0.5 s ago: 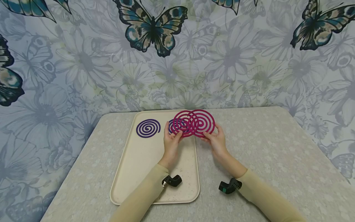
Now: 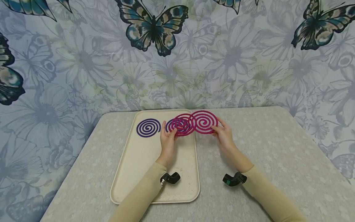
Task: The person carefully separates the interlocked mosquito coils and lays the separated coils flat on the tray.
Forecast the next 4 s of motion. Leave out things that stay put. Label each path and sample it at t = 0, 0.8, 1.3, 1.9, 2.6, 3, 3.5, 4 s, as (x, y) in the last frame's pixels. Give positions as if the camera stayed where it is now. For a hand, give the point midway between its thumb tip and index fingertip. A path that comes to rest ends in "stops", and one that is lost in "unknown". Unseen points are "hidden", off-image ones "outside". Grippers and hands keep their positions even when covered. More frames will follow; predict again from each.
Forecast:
pink mosquito coil: (183, 125) (183, 125) (183, 124) (177, 125) (153, 143) (145, 148) (145, 149) (144, 153)
pink mosquito coil: (205, 122) (203, 123) (207, 120) (212, 118) (199, 128) (194, 132) (195, 134) (187, 141)
left hand: (167, 125) (169, 125) (169, 125) (162, 125) (140, 140) (132, 144) (128, 143) (121, 144)
right hand: (209, 121) (206, 125) (210, 120) (217, 117) (203, 126) (198, 129) (197, 131) (190, 136)

